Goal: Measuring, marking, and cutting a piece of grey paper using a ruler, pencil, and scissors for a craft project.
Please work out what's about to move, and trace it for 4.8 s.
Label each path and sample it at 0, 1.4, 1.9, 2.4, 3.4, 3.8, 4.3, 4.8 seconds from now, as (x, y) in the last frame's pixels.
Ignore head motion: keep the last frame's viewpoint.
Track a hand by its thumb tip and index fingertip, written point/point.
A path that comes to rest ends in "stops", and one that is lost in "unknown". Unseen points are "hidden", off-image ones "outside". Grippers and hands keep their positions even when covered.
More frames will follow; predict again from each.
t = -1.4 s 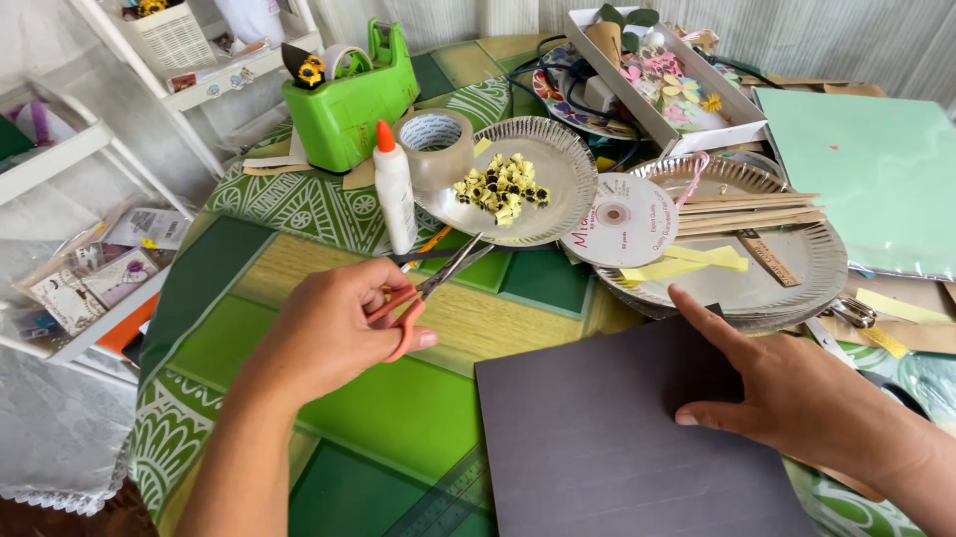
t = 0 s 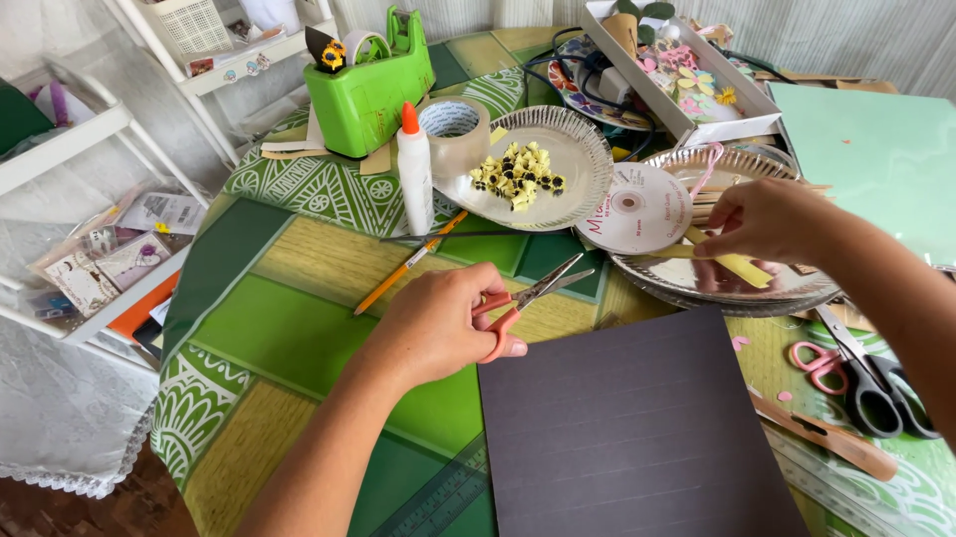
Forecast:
orange-handled scissors: (518, 301) (483, 248) (506, 283) (521, 304) (501, 324) stops
yellow paper strip: (730, 260) (561, 346) (551, 349) (549, 354) (535, 359) stops
left hand: (523, 355)/(494, 317) (506, 291)/(484, 263) (510, 329)/(492, 297) (509, 337)/(502, 308) (491, 362)/(470, 320) (489, 370)/(469, 321) stops
right hand: (695, 253)/(713, 240) (572, 348)/(566, 340) (567, 449)/(547, 365) (568, 453)/(538, 380) (569, 453)/(526, 392) stops

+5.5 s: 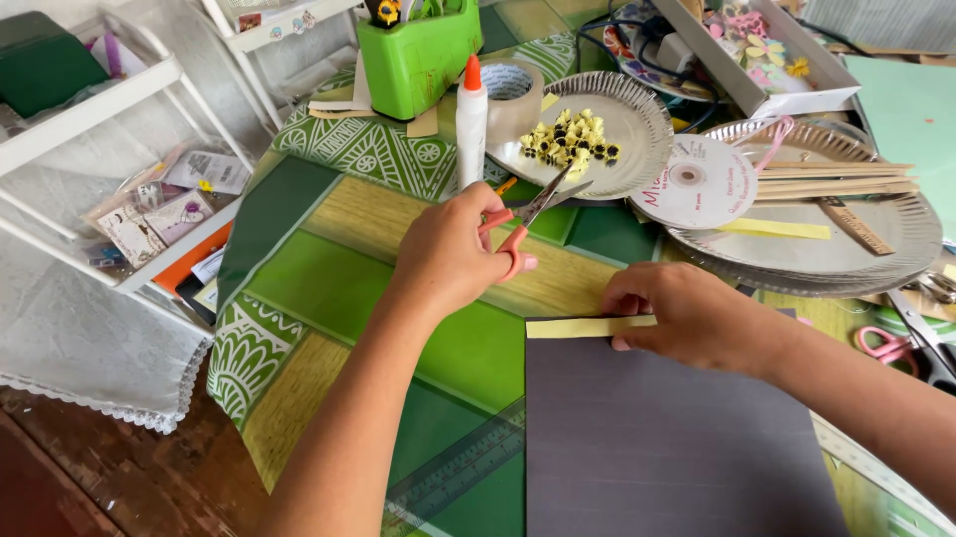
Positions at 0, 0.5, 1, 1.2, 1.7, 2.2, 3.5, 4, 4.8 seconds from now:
orange-handled scissors: (523, 218) (521, 213) (523, 214) (523, 215) (519, 209) (533, 219) (577, 94) (633, 197) (667, 229)
grey paper sheet: (669, 440) (669, 440) (669, 440) (669, 440) (669, 440) (647, 450) outside outside outside
yellow paper strip: (592, 327) (601, 306) (599, 308) (602, 318) (745, 231) (791, 248) stops
left hand: (527, 261)/(504, 222) (523, 257)/(502, 218) (529, 261)/(504, 218) (528, 260)/(505, 218) (531, 257)/(499, 222) (538, 267)/(513, 238) (623, 125)/(588, 120) (651, 232)/(638, 216) (722, 267)/(670, 255)
right hand: (613, 344)/(610, 315) (660, 299)/(648, 275) (633, 321)/(623, 308) (640, 310)/(625, 309) (792, 229)/(779, 217) (734, 397)/(737, 322) (708, 395)/(649, 314) (677, 282)/(658, 285) (707, 290)/(695, 294)

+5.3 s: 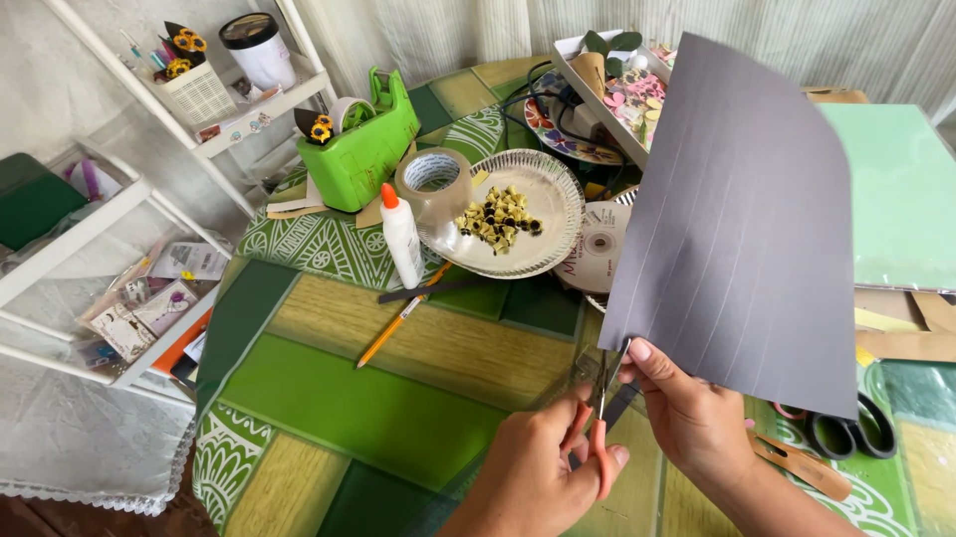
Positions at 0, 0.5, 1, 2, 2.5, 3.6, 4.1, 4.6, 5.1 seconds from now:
orange-handled scissors: (596, 415) (525, 366) (420, 276) (463, 316) (422, 361) (442, 369) (403, 286) (501, 327) (373, 204)
grey paper sheet: (739, 239) (709, 285) (720, 208) (619, 441) (635, 427) (623, 442) (677, 264) (680, 262) (747, 247)
left hand: (617, 454)/(583, 448) (585, 383)/(560, 346) (467, 328)/(468, 297) (495, 352)/(487, 322) (401, 397)/(419, 345) (422, 397)/(434, 352) (438, 298)/(436, 306) (529, 327)/(549, 321) (461, 236)/(430, 199)
right hand: (641, 349)/(639, 351) (617, 363)/(612, 367) (757, 348)/(650, 360) (695, 375)/(685, 353) (728, 365)/(722, 347) (718, 369)/(709, 319) (807, 293)/(794, 275) (789, 338)/(755, 291) (895, 385)/(874, 312)

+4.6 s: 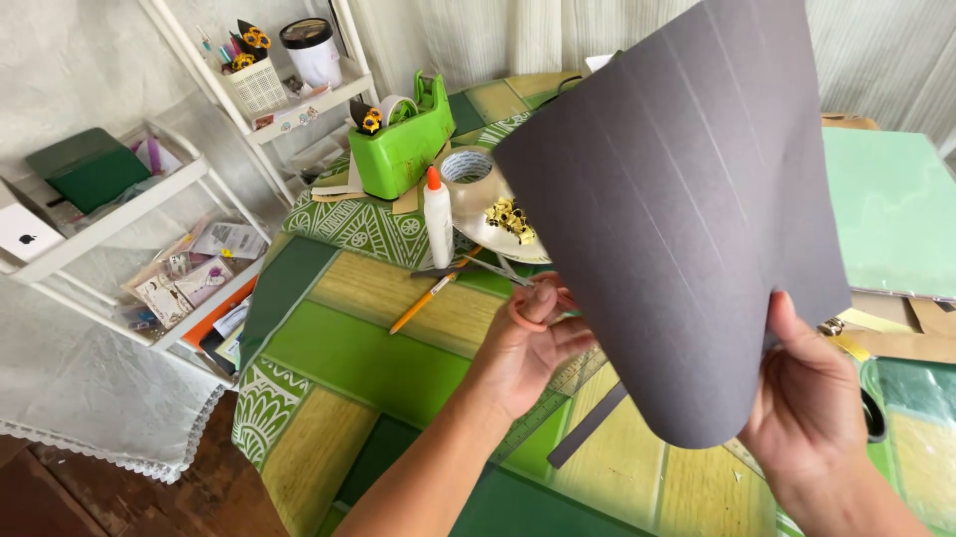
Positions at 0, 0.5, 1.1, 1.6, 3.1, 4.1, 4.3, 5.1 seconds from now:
orange-handled scissors: (526, 289) (429, 167) (642, 47) (533, 347) (563, 377) (561, 377) (560, 379) (569, 384)
grey paper sheet: (687, 216) (727, 175) (738, 222) (819, 256) (711, 305) (709, 302) (709, 303) (696, 303)
left hand: (551, 288)/(568, 288) (501, 199)/(476, 168) (678, 60)/(626, 72) (522, 390)/(507, 380) (547, 395)/(520, 387) (544, 410)/(531, 398) (542, 412)/(526, 397) (555, 416)/(545, 403)
right hand: (780, 306)/(752, 269) (866, 340)/(852, 281) (671, 386)/(662, 368) (685, 370)/(674, 382) (655, 403)/(648, 414) stops

